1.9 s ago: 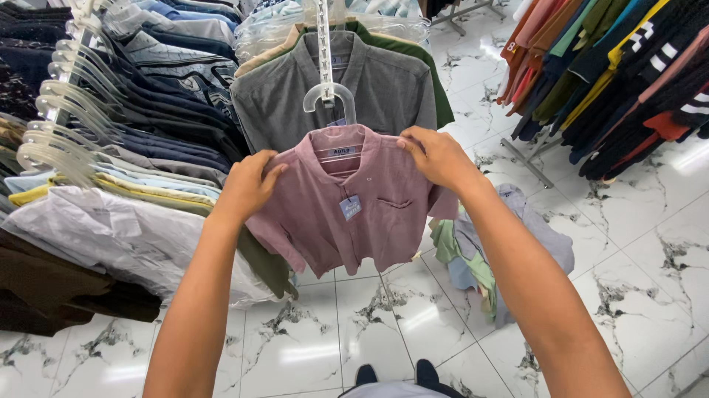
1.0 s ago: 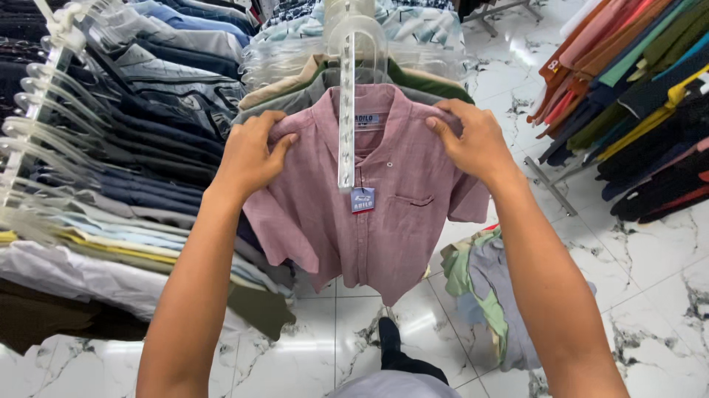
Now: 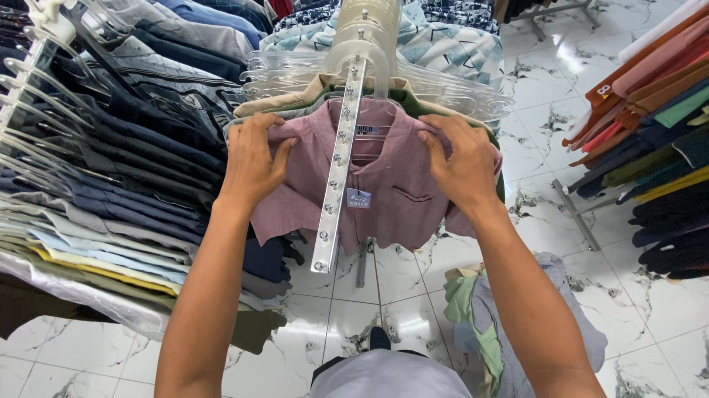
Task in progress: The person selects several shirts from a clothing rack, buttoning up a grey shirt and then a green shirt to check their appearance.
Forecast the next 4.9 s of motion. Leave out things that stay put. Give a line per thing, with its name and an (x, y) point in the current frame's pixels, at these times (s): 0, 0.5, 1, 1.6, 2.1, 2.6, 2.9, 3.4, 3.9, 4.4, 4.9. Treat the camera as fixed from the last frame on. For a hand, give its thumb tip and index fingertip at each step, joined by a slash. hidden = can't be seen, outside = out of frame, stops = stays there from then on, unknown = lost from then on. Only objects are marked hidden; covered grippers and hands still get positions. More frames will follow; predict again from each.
pink shirt on a hanger: (361, 186) (359, 192) (365, 201) stops
light grey shirt: (559, 315) (559, 315) (559, 315) (559, 315) (559, 315) (559, 315) (559, 301) (557, 303) (587, 316) (625, 322) (600, 367)
left hand: (293, 141)/(280, 124) (291, 149)/(276, 133) (305, 217)/(290, 201) outside (371, 367)/(369, 366) (509, 315)/(506, 316) (542, 274)/(542, 266) (537, 272)/(539, 266) (566, 310)/(574, 308) (613, 352)/(621, 354) (587, 356)/(579, 330)
right hand: (419, 133)/(420, 119) (413, 148)/(415, 135) (466, 220)/(491, 203) outside outside (568, 357)/(563, 357) (568, 306)/(563, 305) (565, 304)/(566, 299) (593, 303)/(597, 281) (599, 322)/(595, 312) (645, 367)/(648, 352)

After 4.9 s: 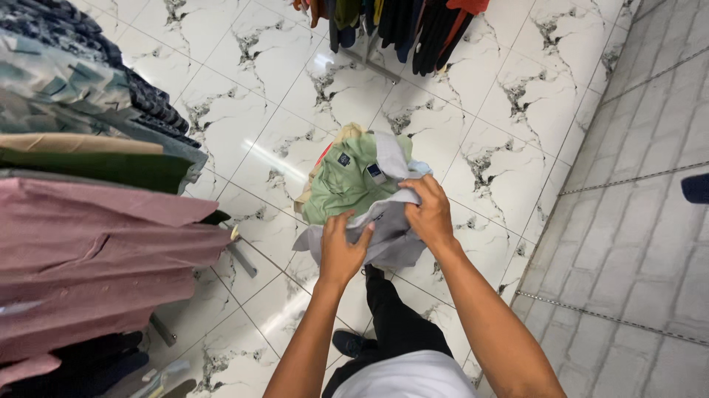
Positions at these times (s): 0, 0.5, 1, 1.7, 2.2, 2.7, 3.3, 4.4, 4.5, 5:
light grey shirt: (382, 227) (345, 273) (214, 385) (190, 370) (183, 305) (182, 274) (193, 264) (210, 302) (210, 310) (213, 356)
clear plastic hanger: hidden hidden hidden hidden hidden outside outside (165, 160) (215, 225) (276, 369)
left hand: (366, 228)/(352, 211) (280, 298)/(285, 275) outside outside (110, 336)/(119, 333) (133, 305)/(138, 302) (144, 284)/(149, 288) (136, 327)/(134, 315) (133, 335)/(125, 321) (118, 383)/(110, 370)
right hand: (411, 196)/(402, 185) (372, 250)/(351, 255) outside outside outside outside outside (105, 178)/(145, 181) (176, 239)/(207, 242) (298, 382)/(272, 348)

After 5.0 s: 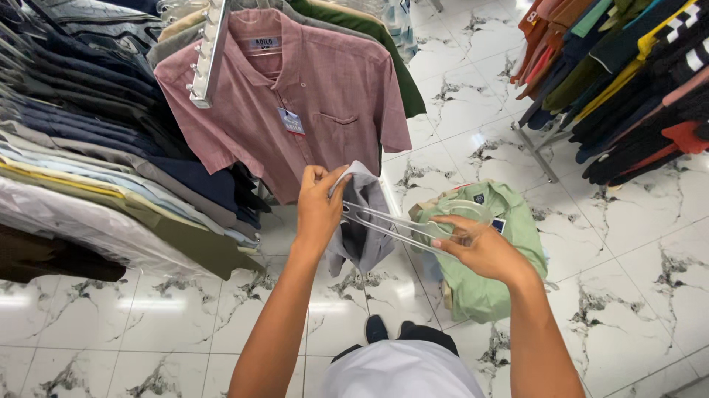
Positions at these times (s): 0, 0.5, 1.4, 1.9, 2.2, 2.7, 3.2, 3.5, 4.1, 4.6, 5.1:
light grey shirt: (360, 221) (363, 249) (359, 256) (305, 252) (290, 247) (296, 237) (297, 242) (293, 241) (260, 234) (275, 236) (304, 235)
clear plastic hanger: (427, 232) (427, 243) (383, 226) (333, 231) (322, 229) (313, 219) (310, 219) (301, 217) (305, 218) (315, 235) (315, 219)
left hand: (345, 177)/(347, 168) (419, 229)/(420, 221) (330, 244)/(327, 214) (309, 235)/(297, 221) (286, 227)/(275, 216) (272, 221)/(263, 215) (268, 222)/(262, 215) (261, 218)/(254, 215) (276, 222)/(258, 214) (276, 228)/(267, 219) (270, 221)/(272, 213)
right hand: (438, 247)/(430, 221) (425, 257)/(424, 227) (374, 243)/(396, 237) (330, 237)/(340, 219) (343, 234)/(346, 222) (356, 215)/(356, 203) (354, 207)/(350, 198) (350, 211)/(347, 203) (352, 207)/(357, 226) (317, 224)/(316, 199) (360, 215)/(351, 199)

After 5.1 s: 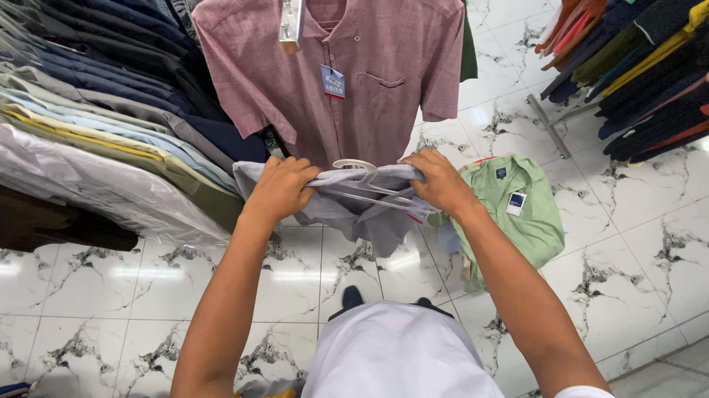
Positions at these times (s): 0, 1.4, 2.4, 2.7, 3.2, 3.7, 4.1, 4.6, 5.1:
light grey shirt: (352, 205) (377, 197) (331, 187) (313, 171) (301, 159) (307, 152) (308, 161) (316, 167) (325, 154)
clear plastic hanger: (363, 188) (346, 158) (343, 149) (329, 106) (322, 84) (326, 79) (325, 88) (333, 85) (330, 128)
left hand: (316, 189)/(318, 180) (343, 174)/(333, 175) (314, 155)/(305, 129) (284, 108)/(262, 64) (261, 90)/(263, 60) (267, 84)/(273, 59) (268, 99)/(273, 73) (275, 123)/(267, 103) (320, 167)/(302, 162)
right hand: (411, 184)/(403, 167) (465, 181)/(464, 162) (382, 160)/(387, 152) (374, 122)/(384, 113) (360, 97)/(359, 91) (365, 94)/(364, 89) (375, 103)/(374, 92) (396, 104)/(393, 91) (348, 201)/(364, 223)

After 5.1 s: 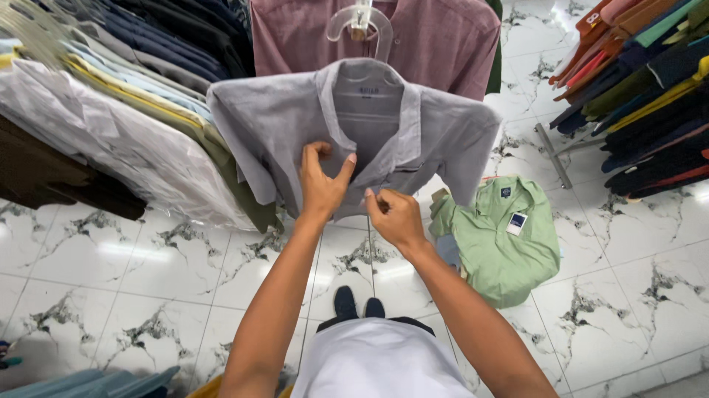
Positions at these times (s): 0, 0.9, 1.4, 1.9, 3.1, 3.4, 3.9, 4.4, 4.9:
light grey shirt: (354, 144) (355, 142) (350, 147) (353, 158) (344, 185) (348, 184) (352, 182) (359, 169) (362, 167)
left hand: (348, 155)/(331, 149) (347, 160)/(348, 150) (348, 168)/(333, 161) (349, 210)/(344, 213) (355, 261)/(355, 264) (354, 266)/(358, 265) (361, 273)/(364, 265) (371, 250)/(377, 243) (373, 245)/(380, 240)
right hand: (369, 191)/(383, 214) (346, 162)/(351, 157) (363, 182)/(360, 183) (370, 214)/(368, 217) (364, 259)/(370, 247) (360, 262)/(365, 250) (364, 261)/(368, 250) (375, 248)/(381, 237) (382, 243)/(386, 243)

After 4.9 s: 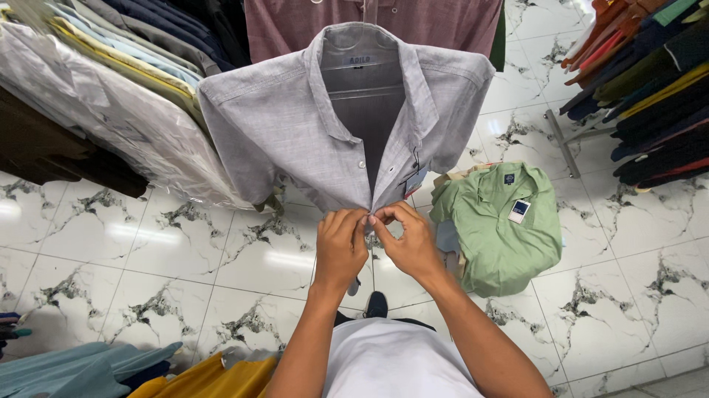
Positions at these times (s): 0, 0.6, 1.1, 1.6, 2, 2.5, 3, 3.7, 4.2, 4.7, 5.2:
left hand: (362, 220)/(370, 215) (350, 213)/(355, 213) (350, 216)/(358, 216) (347, 209)/(354, 213) (359, 220)/(362, 219) (354, 183)/(340, 175) (343, 186)/(339, 187) (352, 180)/(347, 168) (356, 175)/(356, 168) (362, 177)/(362, 167) (355, 177)/(353, 174)
right hand: (372, 218)/(376, 218) (364, 214)/(365, 217) (363, 220)/(364, 221) (359, 217)/(358, 216) (369, 195)/(369, 196) (378, 197)/(373, 196) (370, 188)/(372, 190) (365, 185)/(361, 187) (368, 176)/(367, 179) (373, 178)/(375, 178) (376, 178)/(378, 180)

